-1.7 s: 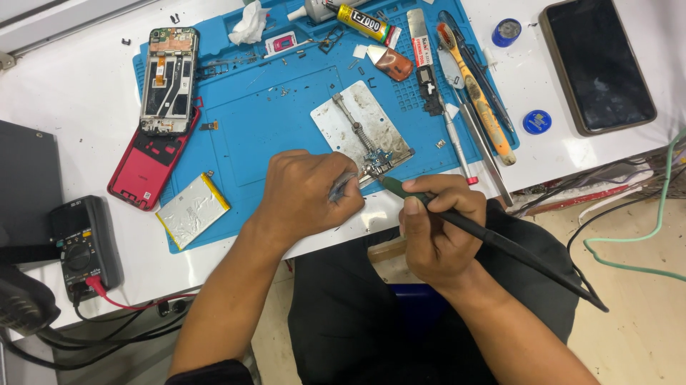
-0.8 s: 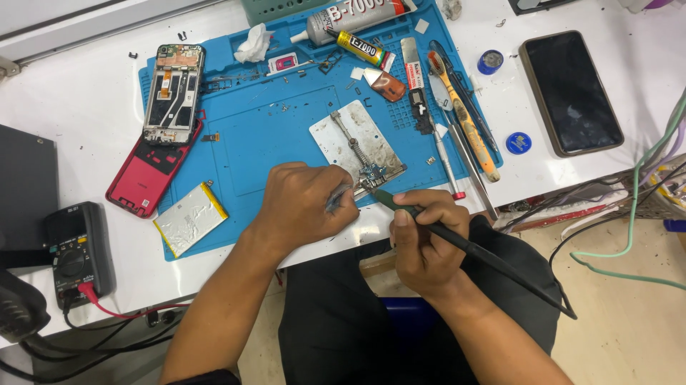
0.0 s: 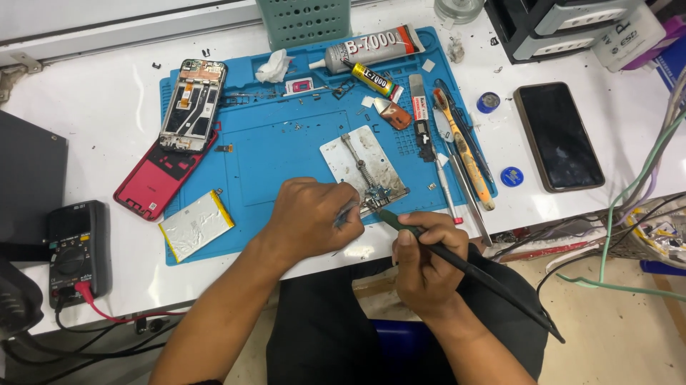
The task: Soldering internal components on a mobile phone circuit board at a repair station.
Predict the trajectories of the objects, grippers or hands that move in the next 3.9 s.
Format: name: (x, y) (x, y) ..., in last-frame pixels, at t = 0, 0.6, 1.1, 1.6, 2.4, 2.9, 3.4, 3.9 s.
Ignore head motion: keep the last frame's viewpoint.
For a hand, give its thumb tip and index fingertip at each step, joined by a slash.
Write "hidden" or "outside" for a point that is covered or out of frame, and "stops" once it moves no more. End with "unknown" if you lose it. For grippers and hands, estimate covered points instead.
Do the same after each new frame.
small blue solder wire spool: (343, 215) (340, 215) (345, 218) (347, 219) (345, 220) (345, 222) (345, 221) (330, 200)
left hand: (358, 205)/(355, 203) (355, 205)/(352, 204) (358, 207)/(354, 207) (363, 209)/(360, 209) (363, 209)/(359, 210) (363, 211)/(358, 212) (362, 211)/(359, 210) (343, 187)/(342, 186)

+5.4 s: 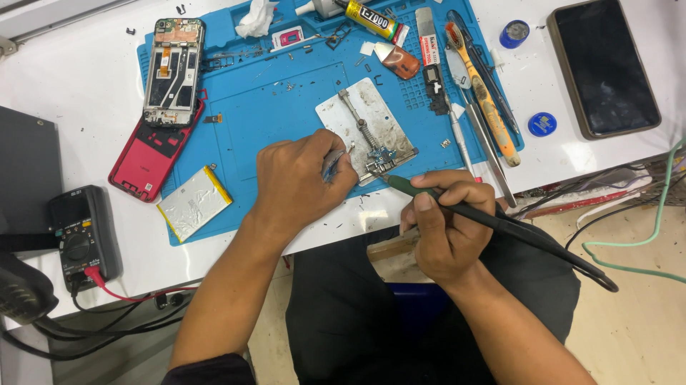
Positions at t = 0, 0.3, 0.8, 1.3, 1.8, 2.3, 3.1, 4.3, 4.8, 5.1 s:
black soldering iron with green grip: (463, 210) (468, 212) (458, 212) (457, 211) (456, 211) (460, 212) (418, 219) (464, 218) stops
small blue solder wire spool: (331, 165) (329, 165) (330, 165) (329, 165) (330, 164) (331, 164) (287, 184) (332, 165) stops
left hand: (343, 154)/(340, 153) (343, 153)/(341, 153) (344, 154)/(341, 154) (343, 154)/(340, 154) (343, 154)/(340, 154) (344, 153)/(341, 153) (300, 168)/(296, 170) (345, 152)/(342, 152) stops
right hand: (428, 194)/(442, 204) (433, 195)/(448, 205) (421, 195)/(436, 203) (422, 195)/(437, 204) (422, 196)/(435, 204) (424, 194)/(440, 203) (378, 204)/(393, 210) (429, 198)/(441, 206) stops

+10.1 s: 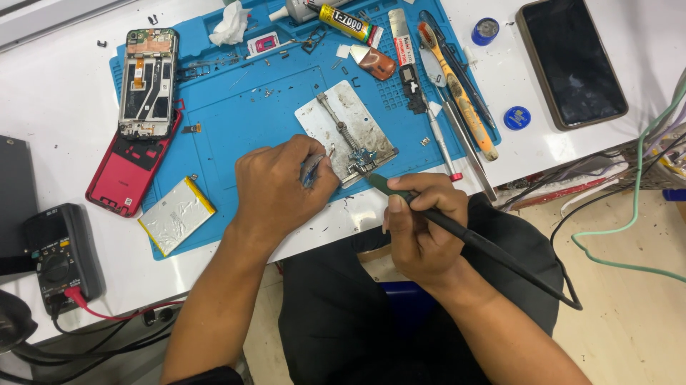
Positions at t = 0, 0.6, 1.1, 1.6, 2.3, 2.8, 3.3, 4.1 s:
black soldering iron with green grip: (436, 216) (435, 216) (438, 215) (437, 217) (458, 219) (472, 221) (463, 216) (458, 217)
small blue solder wire spool: (310, 170) (310, 170) (310, 169) (309, 168) (289, 144) (292, 146) (305, 163) (332, 183)
left hand: (323, 155)/(320, 155) (323, 155)/(320, 157) (323, 155)/(320, 155) (323, 155)/(320, 155) (296, 139)/(299, 134) (302, 139)/(304, 139) (325, 155)/(324, 151) (352, 177)/(349, 168)
right hand: (400, 199)/(414, 206) (401, 198)/(414, 205) (403, 197)/(416, 204) (403, 198)/(416, 204) (422, 196)/(436, 205) (437, 196)/(451, 206) (428, 194)/(442, 203) (423, 195)/(439, 205)

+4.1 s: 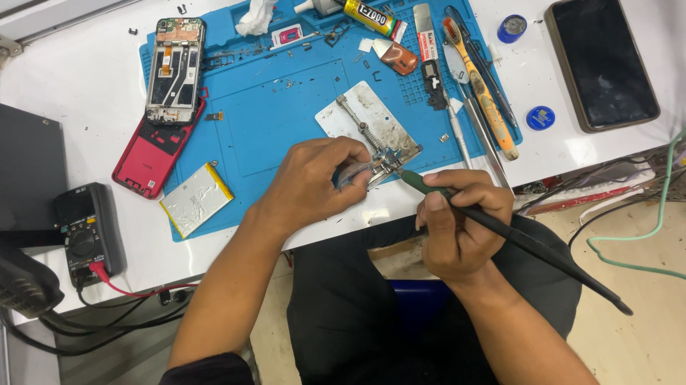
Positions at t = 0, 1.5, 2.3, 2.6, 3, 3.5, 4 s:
black soldering iron with green grip: (475, 213) (473, 209) (466, 216) (471, 213) (468, 211) (467, 211) (459, 225)
right hand: (441, 190)/(456, 200) (437, 188)/(452, 197) (429, 192)/(444, 202) (436, 189)/(450, 197) (433, 190)/(447, 197) (430, 191)/(444, 199) (419, 197)/(435, 208)

